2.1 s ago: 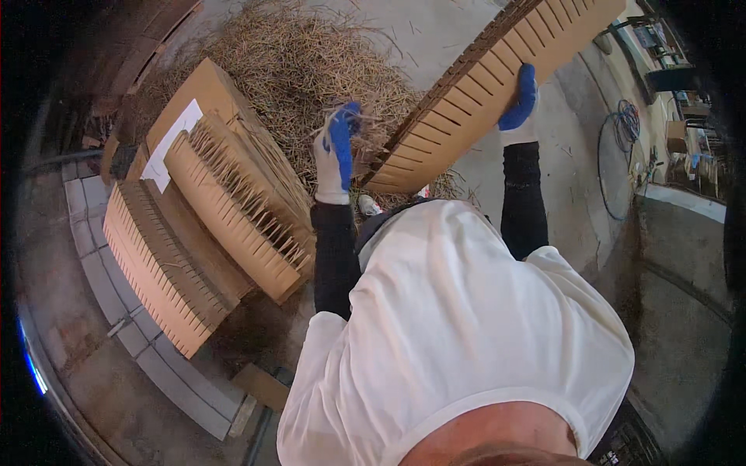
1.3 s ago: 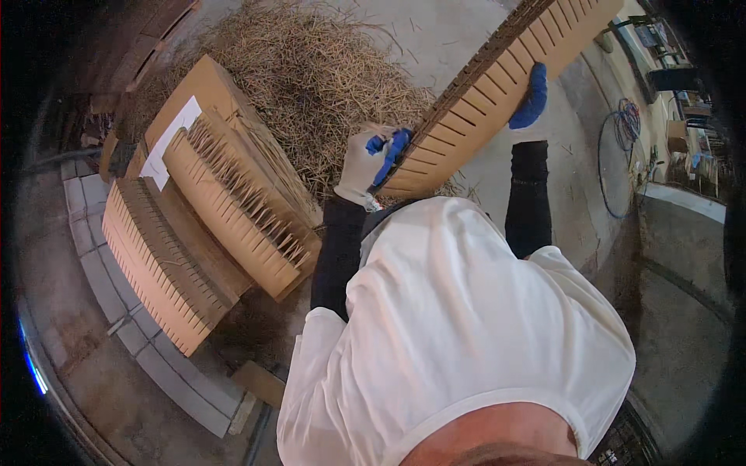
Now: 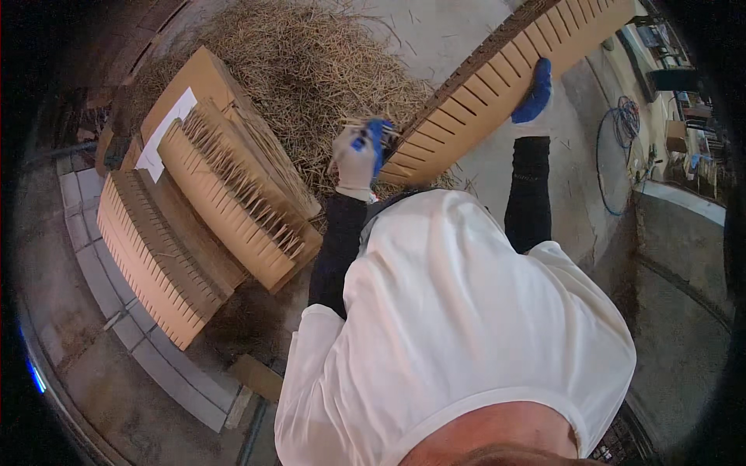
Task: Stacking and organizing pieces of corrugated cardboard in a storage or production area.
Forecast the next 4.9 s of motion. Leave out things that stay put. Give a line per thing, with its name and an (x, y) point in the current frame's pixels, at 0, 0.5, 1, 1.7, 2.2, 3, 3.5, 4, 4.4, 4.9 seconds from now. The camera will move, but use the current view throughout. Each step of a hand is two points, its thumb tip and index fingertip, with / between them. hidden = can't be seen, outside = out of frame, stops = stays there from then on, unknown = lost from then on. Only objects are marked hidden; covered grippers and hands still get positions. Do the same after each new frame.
stack of slotted cardboard strips: (501, 82) (507, 84) (508, 87) (503, 86) (512, 83) (512, 86) (510, 75) (533, 74) (519, 63) (435, 36)
left hand: (368, 127)/(367, 120) (396, 130)/(395, 113) (325, 111)/(343, 106) (354, 104)/(357, 103) (412, 146)/(395, 117) (349, 123)/(357, 134) (390, 116)/(380, 123) (346, 135)/(341, 129) (369, 159)/(344, 141) (351, 204)/(320, 195)
right hand: (545, 63)/(529, 45) (548, 67)/(535, 49) (552, 70)/(537, 51) (546, 68)/(531, 49) (550, 66)/(540, 50) (553, 69)/(540, 50) (542, 60)/(534, 44) (577, 68)/(564, 48) (557, 55)/(550, 44) (487, 17)/(482, 4)

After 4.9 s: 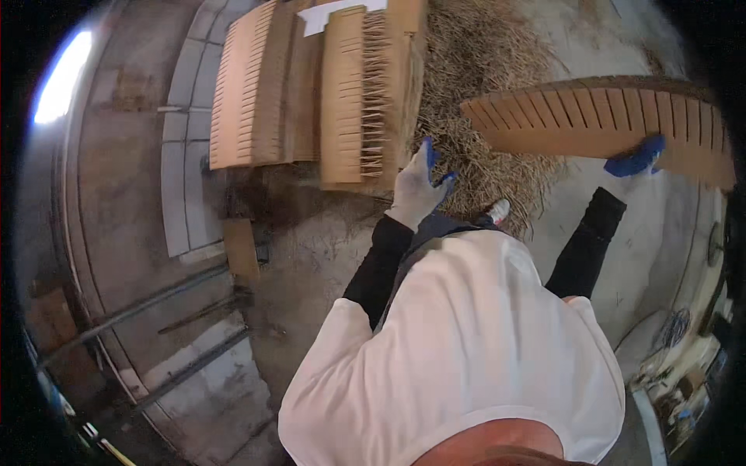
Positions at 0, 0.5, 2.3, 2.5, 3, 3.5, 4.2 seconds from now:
stack of slotted cardboard strips: (606, 119) (366, 23) (227, 81) (234, 85) (247, 84) (239, 84) (236, 87)
left hand: (448, 176)/(433, 148) (333, 209)/(327, 196) (169, 122)/(176, 105) (171, 138)/(180, 130) (208, 125)/(216, 120) (234, 93)/(241, 89) (239, 90)/(243, 86)
right hand: (650, 139)/(654, 128) (362, 93)/(388, 61) (209, 28)/(220, 25) (230, 43)/(227, 34) (244, 67)/(249, 54) (229, 72)/(239, 64) (218, 76)/(232, 74)

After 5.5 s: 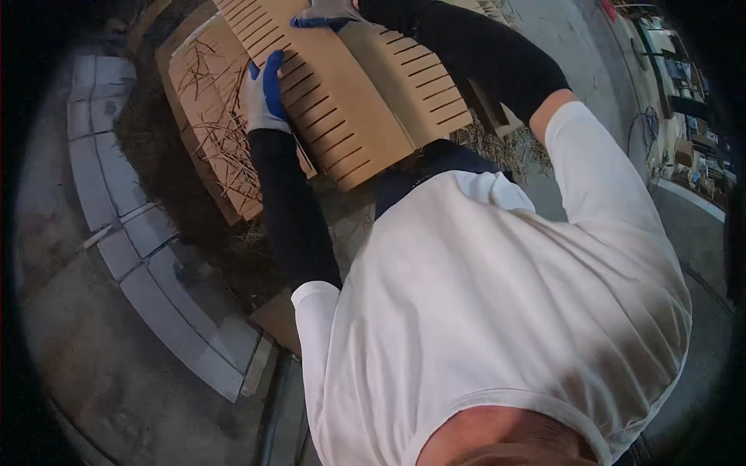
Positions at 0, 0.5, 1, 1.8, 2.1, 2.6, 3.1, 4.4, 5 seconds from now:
stack of slotted cardboard strips: (309, 76) (303, 73) (313, 67) (315, 63) (309, 67) (314, 64) (292, 59) (317, 19) (317, 19)
stack of slotted cardboard strips with offcuts: (538, 68) (538, 68) (538, 68) (538, 68) (538, 68) (538, 68) (538, 68) (472, 9) (479, 9)
left hand: (283, 50)/(279, 44) (271, 58)/(264, 52) (271, 61)/(267, 58) (267, 64)/(264, 63) (266, 66)/(264, 64) (269, 63)/(267, 61) (270, 61)/(267, 58) (457, 47)/(435, 52) (466, 35)/(450, 35)
right hand: (304, 27)/(321, 17) (373, 73)/(385, 81) (394, 123)/(395, 126) (473, 137)/(463, 128) (475, 142)/(467, 125) (453, 68)/(460, 40) (404, 150)/(382, 90) (487, 66)/(492, 46) (490, 58)/(490, 43)

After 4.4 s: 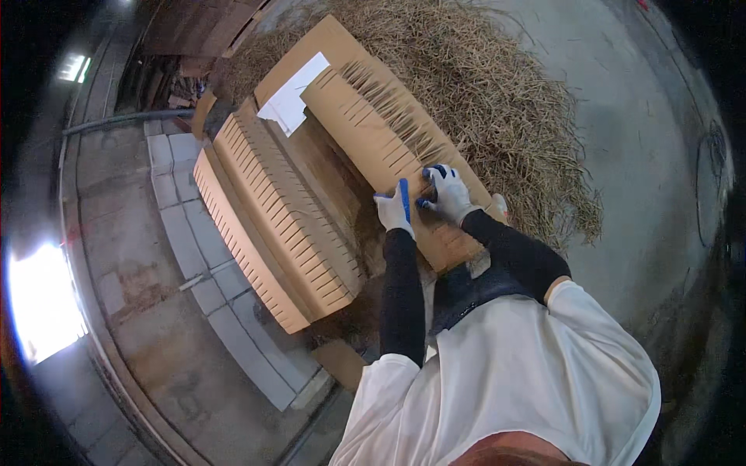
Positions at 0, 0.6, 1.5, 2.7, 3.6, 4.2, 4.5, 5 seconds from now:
stack of slotted cardboard strips with offcuts: (379, 151) (377, 156) (497, 51) (548, 61) (609, 79) (583, 35) (574, 64) (569, 65)
left hand: (398, 182)/(385, 187) (396, 171)/(389, 170) (477, 120)/(450, 100) (549, 119)/(520, 106) (598, 120)/(576, 100) (573, 115)/(547, 98) (575, 122)/(549, 108) (582, 122)/(550, 108)
right hand: (426, 199)/(430, 171) (423, 193)/(430, 165) (570, 85)/(563, 79) (609, 90)/(595, 81) (643, 96)/(636, 93) (616, 55)/(606, 70) (598, 59)/(584, 55) (600, 52)/(584, 38)

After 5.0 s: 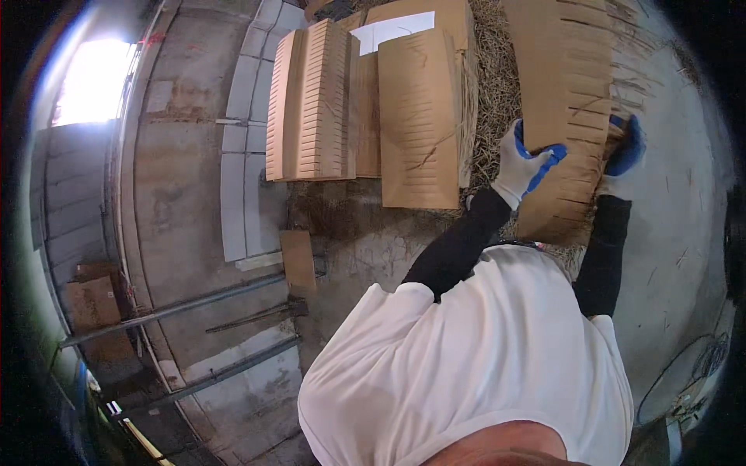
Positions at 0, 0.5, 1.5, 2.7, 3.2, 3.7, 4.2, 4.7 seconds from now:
stack of slotted cardboard strips with offcuts: (565, 99) (536, 60) (549, 42) (522, 33) (544, 29) (545, 40) (528, 40) (560, 50)
left hand: (554, 150)/(533, 124) (529, 150)/(518, 128) (521, 143)/(511, 118) (529, 160)/(511, 127) (526, 155)/(510, 123) (529, 164)/(513, 131) (524, 171)/(506, 138) (528, 176)/(514, 138)
right hand: (628, 125)/(622, 108) (593, 101)/(588, 104) (614, 91)/(602, 99) (647, 102)/(636, 94) (613, 73)/(608, 65) (621, 69)/(607, 64) (634, 76)/(618, 70) (628, 71)/(617, 73)

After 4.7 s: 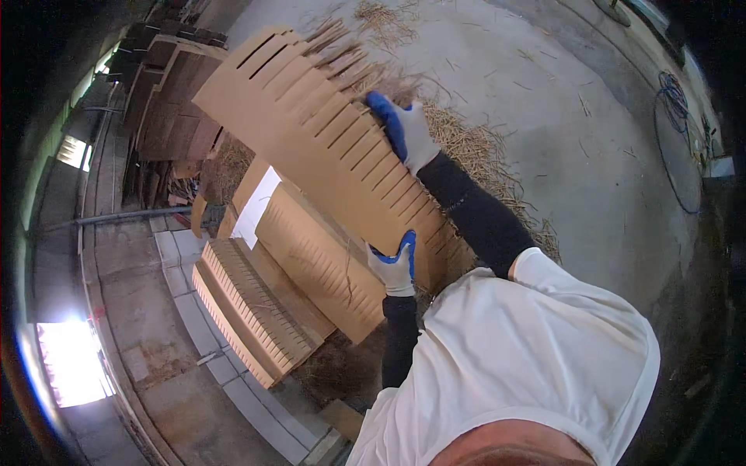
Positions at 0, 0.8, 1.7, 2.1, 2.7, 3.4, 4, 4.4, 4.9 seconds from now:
stack of slotted cardboard strips with offcuts: (332, 146) (332, 145) (331, 146) (335, 138) (338, 136) (334, 134) (338, 133) (331, 144) (316, 141)
left hand: (408, 242)/(375, 230) (418, 240)/(383, 228) (418, 241)/(387, 230) (418, 234)/(385, 225) (422, 237)/(387, 228) (420, 243)/(389, 231) stops
right hand: (374, 99)/(376, 107) (390, 82)/(379, 88) (393, 84)/(385, 84) (357, 88)/(357, 80) (365, 70)/(356, 68) (396, 62)/(382, 66) (395, 49)/(383, 50) (352, 52)/(341, 65) (380, 39)/(369, 39)

